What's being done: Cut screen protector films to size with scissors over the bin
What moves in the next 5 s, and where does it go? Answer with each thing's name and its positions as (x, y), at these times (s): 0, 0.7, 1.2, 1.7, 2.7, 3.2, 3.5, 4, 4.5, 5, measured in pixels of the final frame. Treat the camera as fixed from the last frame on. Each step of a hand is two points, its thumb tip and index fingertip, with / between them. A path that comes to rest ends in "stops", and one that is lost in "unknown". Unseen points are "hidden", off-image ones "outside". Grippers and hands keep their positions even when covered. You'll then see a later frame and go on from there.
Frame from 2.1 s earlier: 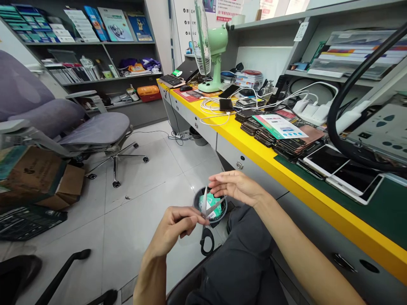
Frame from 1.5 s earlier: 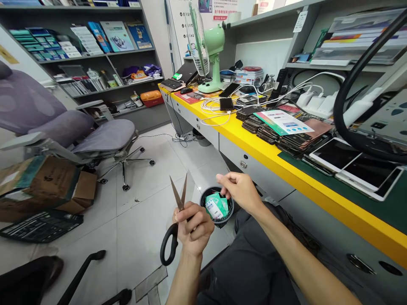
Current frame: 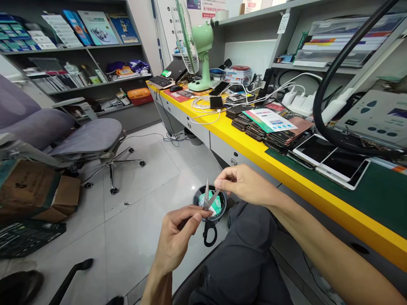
black-handled scissors: (207, 215) (199, 205) (202, 195) (205, 199) (218, 210) (259, 196) (255, 181) (231, 175) (220, 194) (229, 196)
clear screen protector film: hidden (180, 191) (172, 184) (174, 184) (205, 200) (208, 210) (214, 205) (222, 234) (238, 249) (251, 260)
left hand: (200, 214)/(210, 215) (191, 204)/(201, 204) (193, 196)/(203, 196) (196, 197)/(208, 197) (210, 205)/(222, 205) (216, 214)/(228, 214) (224, 221)/(236, 225) (224, 238)/(229, 226) (212, 199)/(210, 206) (213, 196)/(208, 205)
right hand: (215, 183)/(216, 189) (215, 181)/(218, 186) (210, 195)/(215, 205) (211, 218)/(209, 224) (222, 227)/(205, 229) (249, 211)/(244, 214) (239, 199)/(240, 192) (218, 204)/(221, 192) (224, 218)/(226, 211) (230, 226)/(232, 214)

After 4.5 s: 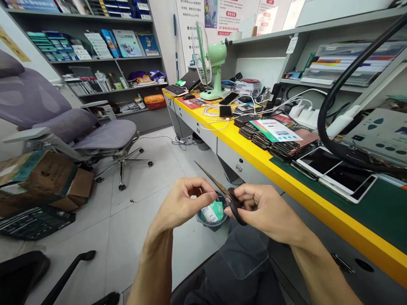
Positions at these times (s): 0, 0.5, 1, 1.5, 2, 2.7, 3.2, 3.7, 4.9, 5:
black-handled scissors: (225, 192) (233, 195) (234, 195) (241, 193) (236, 196) (238, 196) (237, 188) (236, 188) (238, 184) (240, 182)
clear screen protector film: (238, 241) (249, 253) (254, 257) (260, 257) (259, 255) (261, 260) (256, 238) (250, 234) (252, 232) (249, 227)
left hand: (217, 195)/(215, 201) (218, 192)/(213, 201) (223, 204)/(218, 209) (224, 199)/(224, 199) (220, 208)/(219, 210) (221, 204)/(219, 205) (213, 188)/(213, 187) (224, 193)/(224, 198) (216, 186)/(210, 188) (214, 188)/(214, 184)
right hand: (227, 213)/(229, 208) (232, 221)/(235, 212) (234, 219)/(236, 215) (238, 216)/(240, 211) (237, 220)/(238, 214) (237, 223)/(240, 216) (236, 210)/(241, 205) (235, 207)/(239, 203) (236, 204)/(239, 201) (236, 199)/(240, 198)

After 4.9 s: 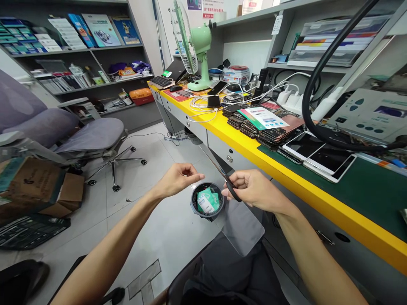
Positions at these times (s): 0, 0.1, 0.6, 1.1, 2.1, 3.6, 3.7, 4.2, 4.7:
black-handled scissors: (224, 175) (226, 172) (232, 156) (233, 157) (236, 156) (250, 130) (250, 128) (266, 115) (270, 112)
clear screen protector film: (238, 220) (236, 215) (233, 198) (229, 196) (228, 195) (234, 168) (235, 166) (237, 158) (241, 157)
left hand: (203, 178)/(198, 181) (202, 181)/(202, 177) (208, 195)/(212, 190) (218, 185)/(212, 187) (207, 176)/(213, 183) (225, 197)/(228, 202) (222, 196)/(227, 201) (248, 192)/(253, 193) (260, 200)/(262, 205)
right hand: (223, 194)/(226, 191) (222, 190)/(227, 188) (225, 172)/(229, 173) (226, 175)/(231, 173) (229, 175)/(234, 172) (241, 150)/(243, 150) (242, 148)/(243, 149) (250, 134)/(251, 139) (254, 134)/(255, 137)

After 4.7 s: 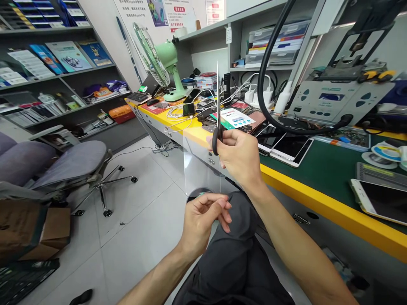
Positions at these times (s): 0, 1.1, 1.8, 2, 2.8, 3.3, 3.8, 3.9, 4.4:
black-handled scissors: (218, 117) (234, 108) (222, 110) (217, 117) (223, 115) (218, 131) (234, 123) (233, 122) (222, 122)
clear screen protector film: (202, 162) (206, 157) (198, 156) (192, 155) (191, 152) (183, 161) (191, 157) (191, 158) (187, 163)
left hand: (226, 199)/(229, 203) (228, 199)/(229, 212) (212, 197)/(208, 196) (199, 185)/(206, 180) (204, 192)/(209, 198) (198, 176)/(203, 184) (200, 191)/(208, 193) (197, 192)/(201, 188) (188, 193)/(191, 189)
right hand: (209, 139)/(212, 140) (219, 131)/(222, 135) (209, 133)/(213, 137) (205, 137)/(209, 141) (207, 130)/(210, 136) (200, 144)/(205, 149) (215, 133)/(217, 139) (214, 134)/(215, 139) (202, 138)/(208, 143)

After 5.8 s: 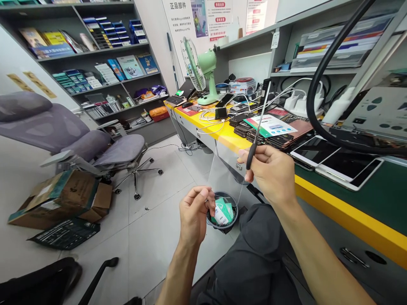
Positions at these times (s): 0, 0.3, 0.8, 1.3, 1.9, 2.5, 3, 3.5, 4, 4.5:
black-handled scissors: (257, 136) (252, 138) (235, 156) (232, 163) (234, 164) (231, 174) (233, 178) (269, 163) outside hidden
clear screen protector film: (228, 170) (228, 175) (220, 196) (216, 201) (221, 203) (222, 212) (232, 220) (235, 201) (334, 199) outside
left hand: (205, 189)/(210, 193) (209, 193)/(212, 198) (207, 185)/(209, 186) (207, 185)/(209, 189) (199, 182)/(208, 179) (202, 179)/(207, 182) (210, 176)/(210, 181) (209, 170)/(208, 176) (287, 158)/(282, 155) outside
right hand: (240, 150)/(244, 155) (235, 154)/(241, 158) (222, 177)/(231, 175) (220, 183)/(229, 182) (222, 183)/(231, 183) (222, 194)/(230, 191) (224, 197)/(231, 194) (257, 178)/(253, 179) outside unknown

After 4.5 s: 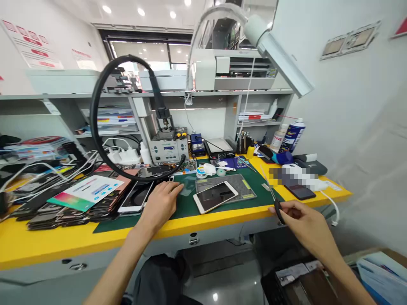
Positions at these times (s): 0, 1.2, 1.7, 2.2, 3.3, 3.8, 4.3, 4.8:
black-handled scissors: (275, 202) (248, 174) (248, 179) stops
clear screen protector film: (186, 184) (178, 193) stops
white and pink film package: (89, 192) (92, 190) (82, 193) (65, 198) (1, 286) (19, 287) (20, 291) (29, 292)
green film package: (76, 202) (92, 201) (88, 197) (98, 204) (129, 218) (127, 221) (125, 222) (117, 227)
left hand: (174, 194)/(184, 187) (92, 187)/(67, 194) (57, 193)/(55, 195) (34, 210)/(33, 212) outside outside outside outside
right hand: (273, 207)/(279, 210) (249, 169)/(256, 179) unknown

